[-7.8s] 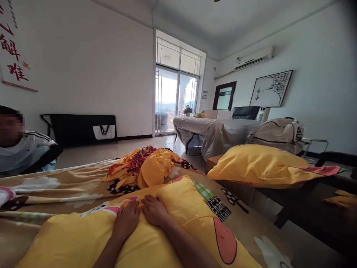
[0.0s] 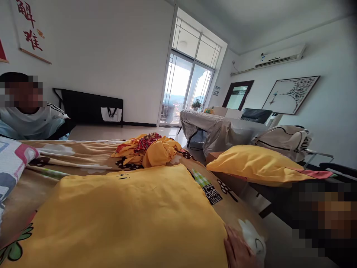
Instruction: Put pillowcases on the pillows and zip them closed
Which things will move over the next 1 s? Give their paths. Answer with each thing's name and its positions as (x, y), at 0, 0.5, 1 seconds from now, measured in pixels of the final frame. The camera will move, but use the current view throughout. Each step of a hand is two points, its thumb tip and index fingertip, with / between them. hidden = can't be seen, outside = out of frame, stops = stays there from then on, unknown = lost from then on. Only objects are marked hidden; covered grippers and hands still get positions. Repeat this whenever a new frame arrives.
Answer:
yellow pillow with rabbit print: (131, 222) (134, 215) (138, 214)
right hand: (225, 240)/(223, 227) (230, 222)/(224, 219) (153, 177)/(150, 170)

